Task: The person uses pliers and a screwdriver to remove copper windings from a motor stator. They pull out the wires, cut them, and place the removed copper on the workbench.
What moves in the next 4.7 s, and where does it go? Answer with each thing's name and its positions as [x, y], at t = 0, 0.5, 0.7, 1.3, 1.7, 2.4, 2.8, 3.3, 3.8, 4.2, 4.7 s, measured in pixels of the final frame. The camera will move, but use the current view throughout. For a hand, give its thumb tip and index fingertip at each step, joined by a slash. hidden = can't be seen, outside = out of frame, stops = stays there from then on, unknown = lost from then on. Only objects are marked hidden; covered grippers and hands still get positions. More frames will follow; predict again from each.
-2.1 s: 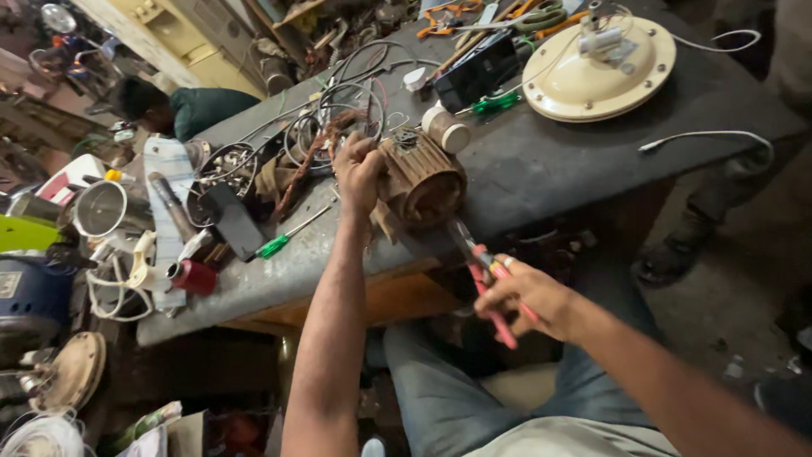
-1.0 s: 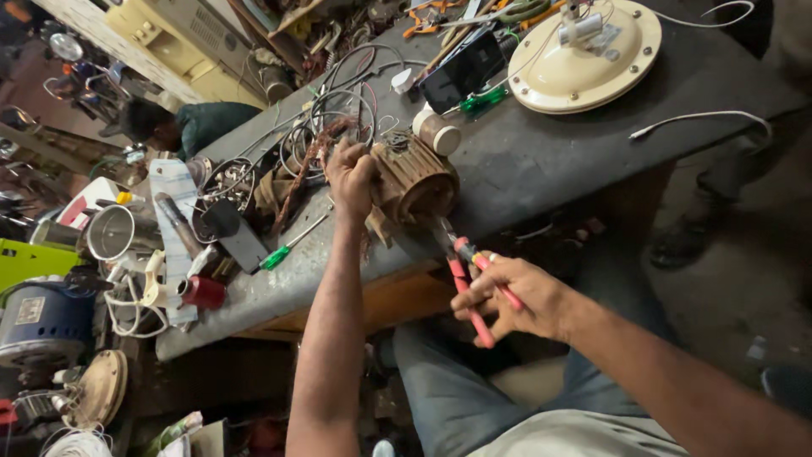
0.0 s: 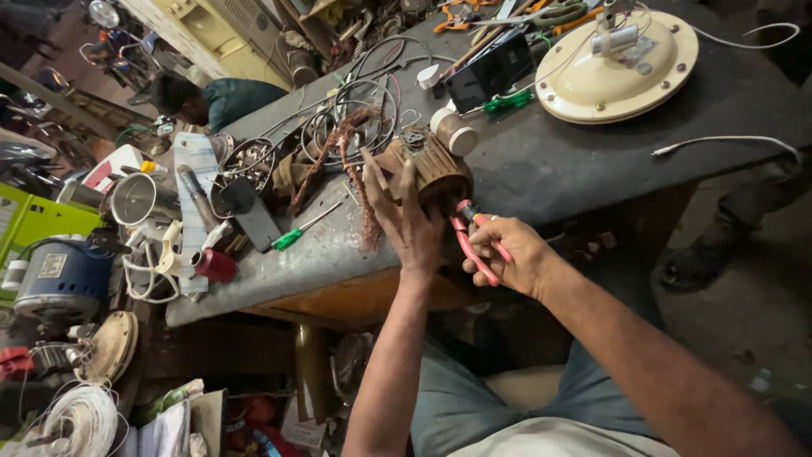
rusty motor stator housing: [431, 173] [427, 164] [428, 163] [438, 165] [435, 166] [443, 173] [441, 170] [439, 177] [448, 180] [435, 154] [405, 183]
red-handled pliers: [471, 228] [469, 221] [469, 230] [470, 231] [456, 228] [453, 228] [457, 231] [500, 292] [591, 265] [578, 166] [548, 160]
left hand: [435, 188]/[408, 160] [416, 179]/[410, 149] [414, 175]/[417, 144] [428, 199]/[426, 148] [421, 206]/[422, 153] [422, 143]/[421, 139] [412, 153]/[404, 148] [414, 152]/[411, 136] [429, 140]/[430, 131] [453, 203]/[439, 176] [439, 240]/[415, 222]
right hand: [473, 238]/[475, 231] [479, 235]/[484, 234] [474, 253]/[472, 240] [478, 241]/[465, 231] [454, 244]/[451, 234] [449, 247]/[451, 233] [463, 263]/[462, 245] [526, 320]/[502, 294] [611, 317]/[613, 296] [598, 195]/[607, 176] [517, 123]/[515, 106]

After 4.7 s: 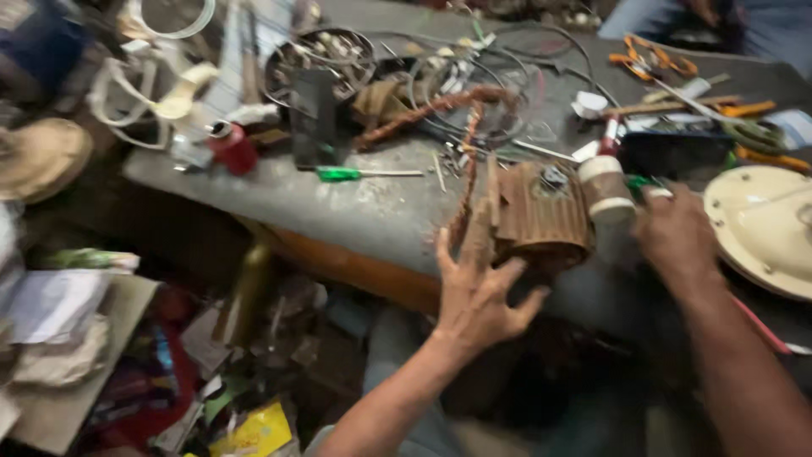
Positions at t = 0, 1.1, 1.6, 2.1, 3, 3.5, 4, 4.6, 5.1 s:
rusty motor stator housing: [539, 213] [525, 196] [530, 204] [527, 204] [523, 201] [530, 200] [529, 200] [542, 208] [531, 195]
long green-handled screwdriver: [637, 185] [632, 170] [731, 393] [646, 338] [738, 366] [627, 258] [643, 265] stops
left hand: [540, 294]/[524, 260] [539, 267]/[510, 240] [525, 262]/[517, 251] [530, 261]/[522, 248] [541, 255]/[525, 230] [522, 242]/[514, 236] [517, 241]/[511, 240] [524, 266]/[523, 252] [470, 188]/[484, 136]
right hand: [638, 208]/[646, 189] [616, 199]/[634, 175] [761, 406]/[761, 373] [673, 382]/[676, 351] [759, 401]/[760, 373] [607, 284]/[617, 264] [507, 309]/[533, 248] [520, 287]/[510, 261] [554, 312]/[563, 280]

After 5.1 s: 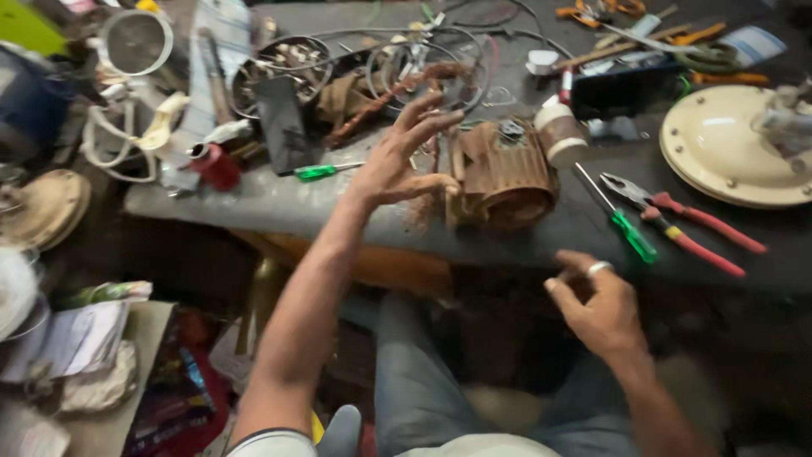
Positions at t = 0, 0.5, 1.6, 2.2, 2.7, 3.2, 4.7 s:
rusty motor stator housing: [502, 173] [490, 183] [528, 190] [510, 176] [514, 177] [510, 178] [499, 186]
twisted copper wire bundle: [426, 159] [405, 106] [365, 113] stops
left hand: [444, 174]/[450, 124] [405, 149]/[410, 130] [485, 154]/[466, 133] [472, 214]/[462, 205] [478, 151]/[458, 127] [467, 148]/[460, 119] [476, 283]/[468, 266]
right hand: [544, 282]/[550, 250] [449, 210]/[470, 168] [588, 209]/[566, 174] [580, 128]/[574, 115] [496, 241]/[508, 229] [518, 260]/[514, 244] [537, 304]/[539, 295]

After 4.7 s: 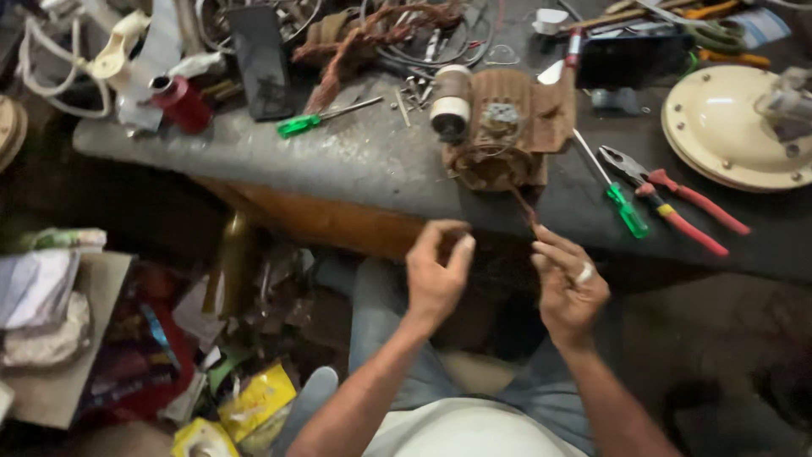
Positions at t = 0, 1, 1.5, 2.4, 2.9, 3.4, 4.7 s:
loose copper winding strands: [528, 213] [542, 234] [532, 233] [519, 224] [506, 219] [501, 210] hidden
left hand: [471, 233]/[463, 215] [520, 226]/[534, 209] [502, 178]/[505, 174] [452, 261]/[472, 245] [452, 217]/[455, 192] [467, 193]/[470, 166] [458, 186]/[450, 151]
right hand: [534, 256]/[537, 246] [558, 235]/[559, 237] [539, 258]/[538, 245] [531, 262]/[536, 225] [506, 249]/[497, 233] [498, 242]/[500, 223] [522, 179]/[578, 120]

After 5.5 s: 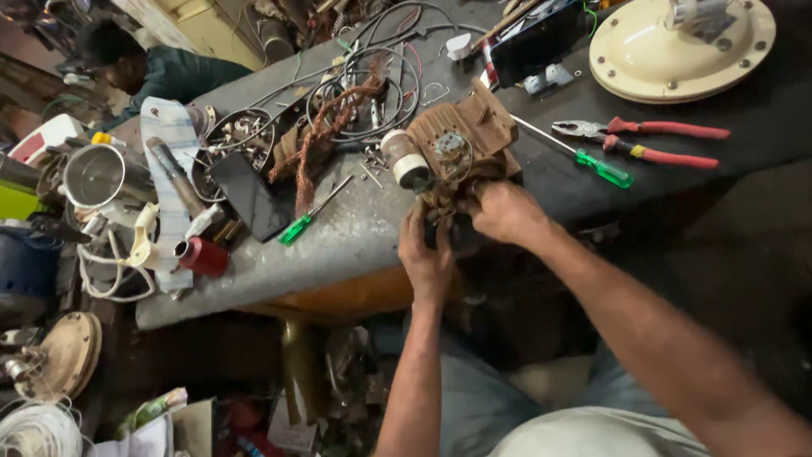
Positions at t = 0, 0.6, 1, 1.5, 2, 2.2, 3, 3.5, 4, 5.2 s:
rusty motor stator housing: [459, 146] [459, 151] [466, 136] [470, 142] [478, 145] [464, 152] [442, 150] [457, 144] [457, 146] [467, 123]
loose copper winding strands: hidden hidden hidden [448, 218] [515, 213] [544, 236] [484, 230] [504, 244] [527, 229] [515, 221]
left hand: [441, 220]/[420, 197] [444, 177]/[401, 146] [477, 127]/[456, 108] [475, 127]/[458, 115] [469, 147]/[452, 124] [455, 149]/[443, 127] [481, 228]/[472, 211] [489, 202]/[480, 190] [477, 207]/[477, 190] [511, 66]/[493, 55]
right hand: [464, 204]/[476, 200] [460, 216]/[476, 206] [452, 199]/[461, 210] [458, 210]/[448, 225] [515, 257]/[509, 272] [574, 260]/[562, 259] [513, 209]/[517, 200] [493, 194]/[503, 211] [506, 191]/[503, 194] [493, 166]/[485, 168]

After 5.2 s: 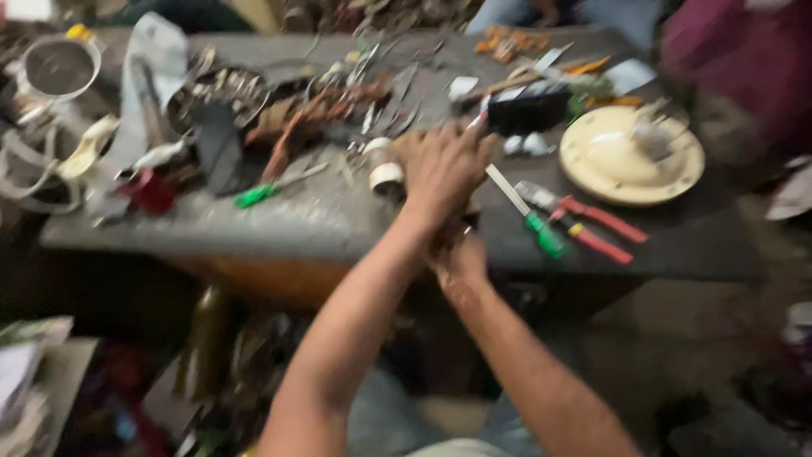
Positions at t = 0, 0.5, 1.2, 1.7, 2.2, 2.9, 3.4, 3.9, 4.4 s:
rusty motor stator housing: [438, 171] [421, 179] [388, 182] [434, 190] [421, 186] [415, 188] [416, 184] stops
red-handled pliers: [576, 220] [576, 220] [576, 220] [598, 239] [556, 333] [506, 273] [510, 268] [505, 248] [497, 213]
loose copper winding strands: [452, 273] [454, 255] [392, 305] stops
left hand: [488, 138]/[477, 123] [468, 149]/[461, 147] [428, 200]/[418, 172] [405, 237]/[424, 211] [418, 250]/[425, 246] [423, 254]/[419, 256] [427, 246]/[419, 252] [417, 211]/[370, 170] [404, 179]/[385, 154]
right hand: [448, 217]/[441, 216] [456, 232]/[456, 241] [493, 260]/[496, 251] [619, 265]/[627, 246] [563, 364]/[551, 325] [511, 304]/[512, 296] [519, 297]/[526, 284] [526, 268]/[492, 244] [496, 219]/[501, 210]

